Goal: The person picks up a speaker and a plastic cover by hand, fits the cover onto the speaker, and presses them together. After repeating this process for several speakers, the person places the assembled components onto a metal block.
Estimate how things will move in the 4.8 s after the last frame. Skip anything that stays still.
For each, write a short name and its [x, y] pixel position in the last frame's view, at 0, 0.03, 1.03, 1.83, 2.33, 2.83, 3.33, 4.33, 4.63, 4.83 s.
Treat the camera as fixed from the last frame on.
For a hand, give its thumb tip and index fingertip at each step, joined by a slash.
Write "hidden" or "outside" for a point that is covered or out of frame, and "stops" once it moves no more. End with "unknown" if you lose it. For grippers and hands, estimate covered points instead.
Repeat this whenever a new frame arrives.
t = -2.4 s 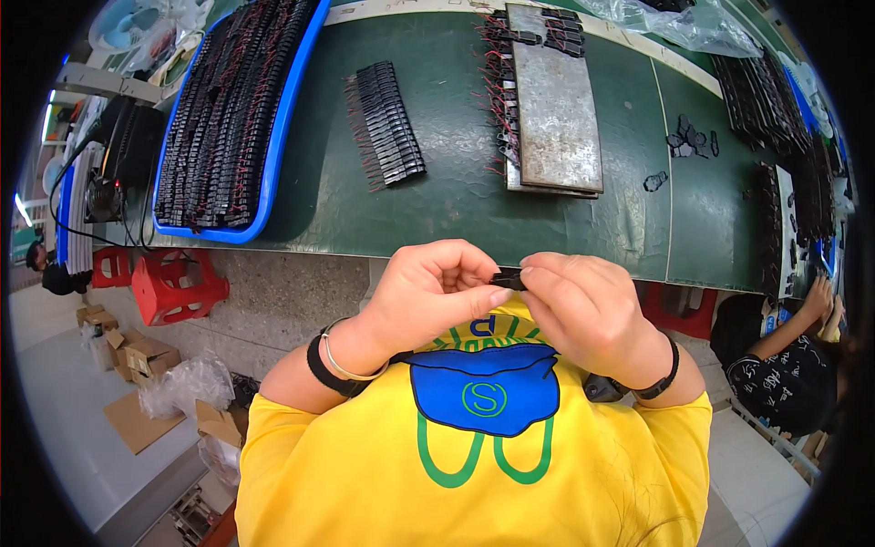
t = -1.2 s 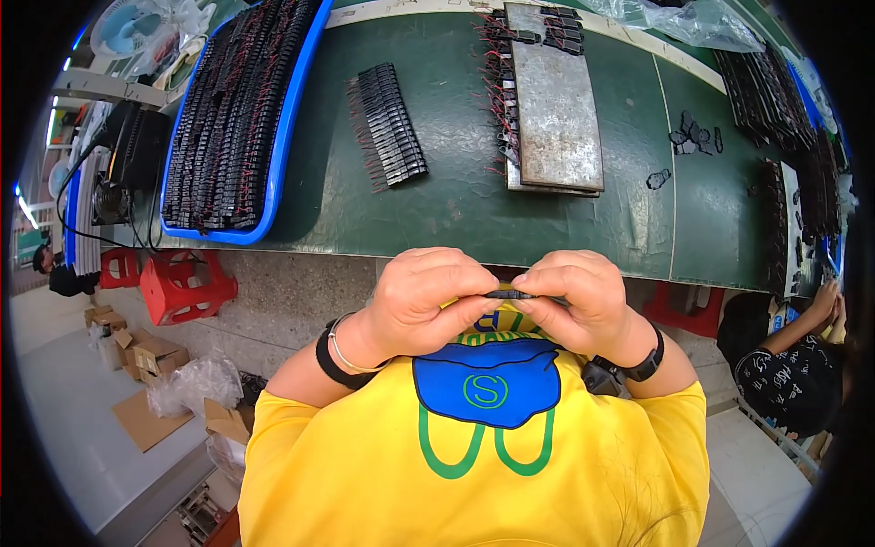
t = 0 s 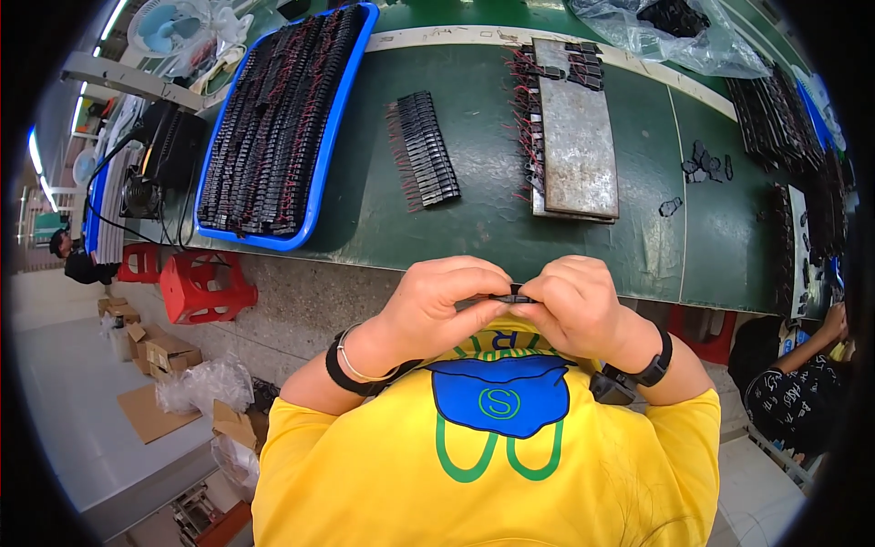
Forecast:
small black speaker with wires: [513, 297] [511, 295] [437, 209] [445, 204] stops
small black speaker with wires: [551, 72] [551, 72] [551, 72] [529, 183] [527, 274] [542, 288] [542, 287] [531, 285] [533, 290] [534, 292]
left hand: [502, 305]/[507, 288] [500, 304]/[505, 288] [436, 217]/[427, 201] [456, 256]/[450, 232] [510, 269]/[518, 254] [517, 283]/[523, 270] [526, 300]/[532, 284] [505, 281]/[516, 270] [514, 286]/[522, 279] [511, 284]/[519, 282]
right hand: [513, 310]/[532, 294] [509, 309]/[529, 293] [621, 210]/[630, 197] [539, 202]/[541, 169] [538, 292]/[540, 258] [544, 303]/[554, 273] [545, 298]/[548, 273] [543, 307]/[548, 293] stops

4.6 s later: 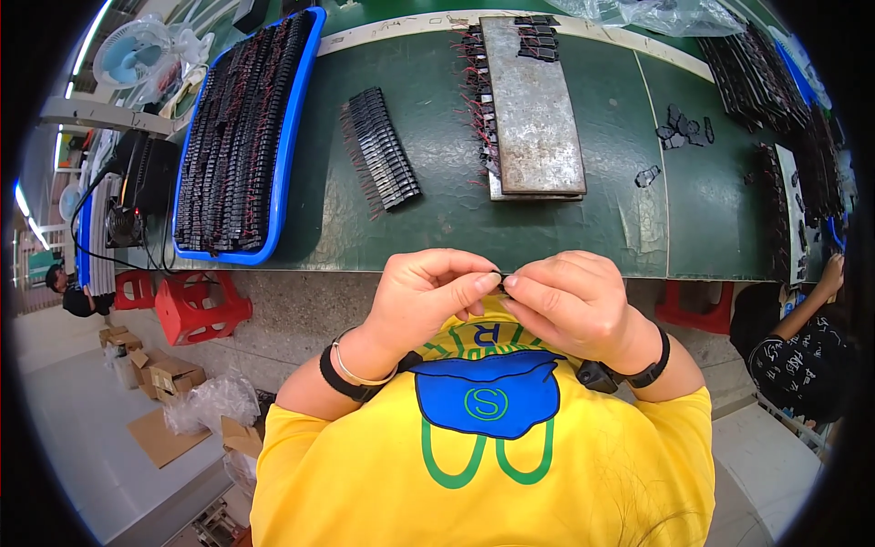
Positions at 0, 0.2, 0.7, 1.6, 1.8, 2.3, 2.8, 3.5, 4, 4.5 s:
small black speaker with wires: [502, 280] [503, 282] [507, 275] [495, 262] [497, 259] [498, 267] [491, 260] [500, 258] [502, 275] [516, 302]
black plastic cover: [647, 176] [647, 176] [647, 176] [642, 174] [637, 163] [627, 172] [628, 175] [635, 203] [537, 262] [513, 278]
left hand: [483, 277]/[492, 269] [480, 275]/[489, 273] [472, 266]/[480, 266] [456, 257]/[463, 254] [457, 253]/[464, 250] [464, 261]/[473, 259] [454, 256]/[461, 254] [467, 251]/[476, 250] [465, 260]/[479, 261] [491, 295]/[504, 289]
right hand: [517, 297]/[520, 283] [518, 300]/[521, 287] [544, 277]/[555, 250] [641, 182]/[645, 160] [638, 178]/[637, 153] [638, 185]/[641, 171] [638, 187]/[634, 167] [630, 219]/[630, 199] [560, 268]/[558, 256] [530, 287]/[527, 266]

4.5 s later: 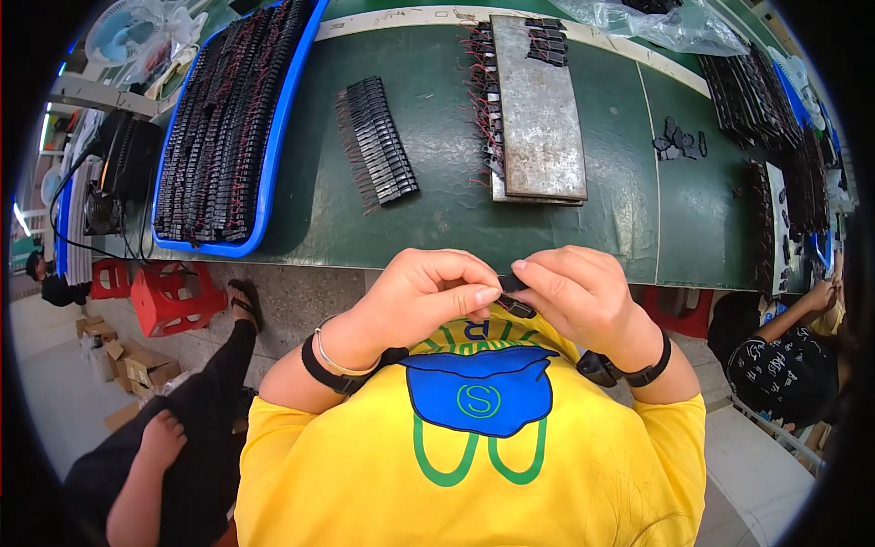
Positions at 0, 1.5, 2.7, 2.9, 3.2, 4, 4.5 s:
small black speaker with wires: [515, 305] [504, 279] [498, 287] [500, 292] [501, 291] [496, 288] [495, 299]
black plastic cover: [514, 280] [509, 278] [505, 286] [505, 291] [505, 290] [498, 287] [497, 298]
right hand: [526, 289]/[526, 268] [519, 293]/[528, 271] [511, 306]/[510, 272] [510, 303]/[509, 276] [508, 303]/[510, 277] [503, 303]/[507, 281] [500, 311]/[508, 296]

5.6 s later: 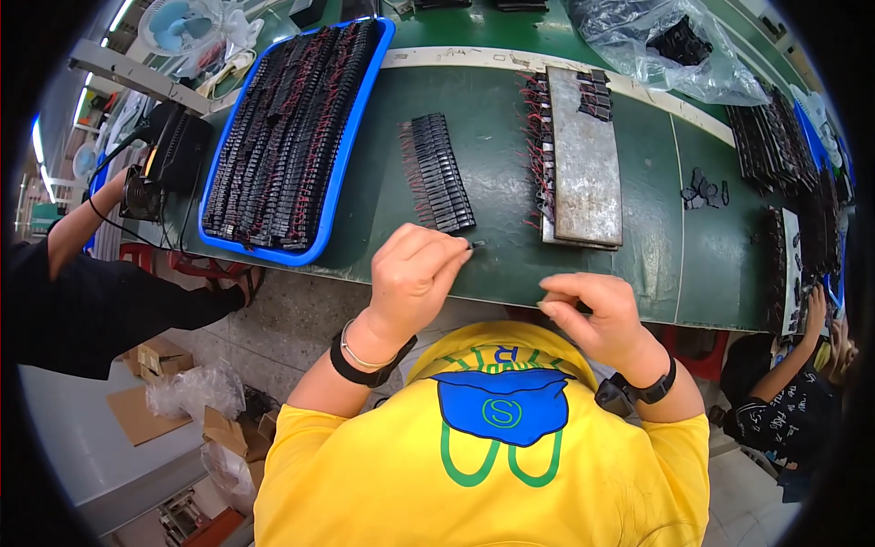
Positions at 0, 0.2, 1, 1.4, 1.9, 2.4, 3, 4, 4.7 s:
small black speaker with wires: [596, 112] [596, 112] [589, 163] [543, 283] [540, 309] [547, 309] [542, 310] [550, 314] hidden
left hand: [467, 259]/[467, 250] [451, 245]/[450, 237] [469, 272]/[464, 253] [521, 281]/[528, 267] [522, 302]/[526, 292] [529, 317]/[533, 305] [520, 301]/[530, 291] [508, 299]/[514, 305] unknown
right hand: [550, 307]/[551, 290] [603, 269]/[604, 256] [601, 180]/[606, 163] [553, 298]/[562, 280] [546, 321]/[551, 300] [544, 322]/[546, 301] [552, 322]/[554, 310] [566, 321]/[573, 306] [698, 215]/[696, 199]

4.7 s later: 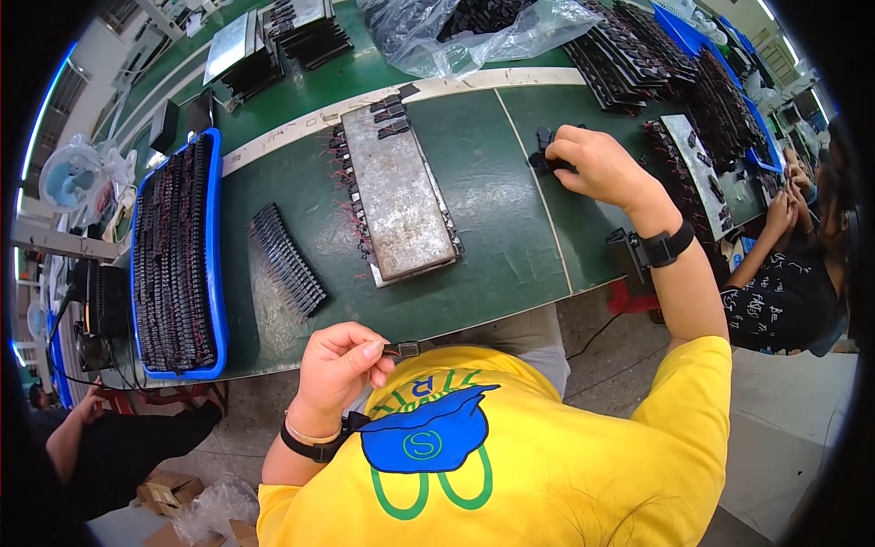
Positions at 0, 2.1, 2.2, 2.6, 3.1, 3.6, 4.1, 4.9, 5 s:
small black speaker with wires: hidden [411, 352] [414, 352] [409, 357] [409, 362] [392, 349] [319, 311] stops
black plastic cover: [554, 163] [415, 348] [417, 350] [411, 355] [410, 360] [394, 348] [321, 310] stops
right hand: [563, 170]/[553, 156] [438, 355]/[425, 339] [437, 356]/[426, 338] [432, 360]/[422, 344] [432, 364]/[427, 354] [427, 342]/[413, 324] [481, 263]/[474, 253] [413, 132]/[410, 117] [418, 145]/[415, 126]

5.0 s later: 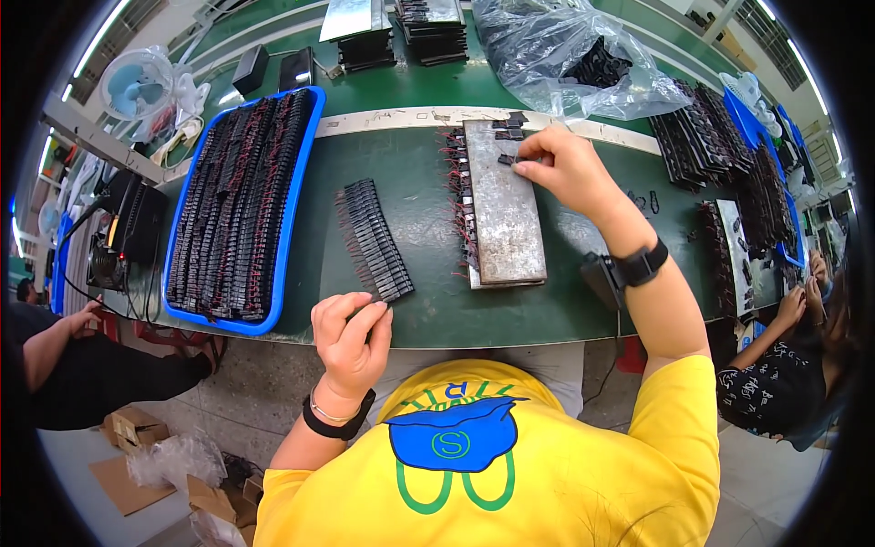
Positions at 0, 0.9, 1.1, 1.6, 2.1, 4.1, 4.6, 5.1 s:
small black speaker with wires: [513, 160] [474, 347] [478, 345] [478, 351] [475, 351] [478, 352] [482, 352] [491, 350]
black plastic cover: hidden hidden hidden hidden hidden [599, 226] [590, 216] [534, 350]
left hand: [384, 311]/[382, 305] [463, 342]/[466, 334] [461, 342]/[464, 333] [466, 350]/[467, 339] [461, 339]/[467, 336] [446, 345]/[451, 347] [453, 344]/[458, 347] [464, 342]/[471, 347]
right hand: [523, 171]/[524, 153] [488, 356]/[484, 334] [487, 354]/[484, 333] [488, 358]/[486, 341] [493, 355]/[490, 345] [606, 229]/[615, 229] [603, 225]/[603, 213] [543, 352]/[544, 331]

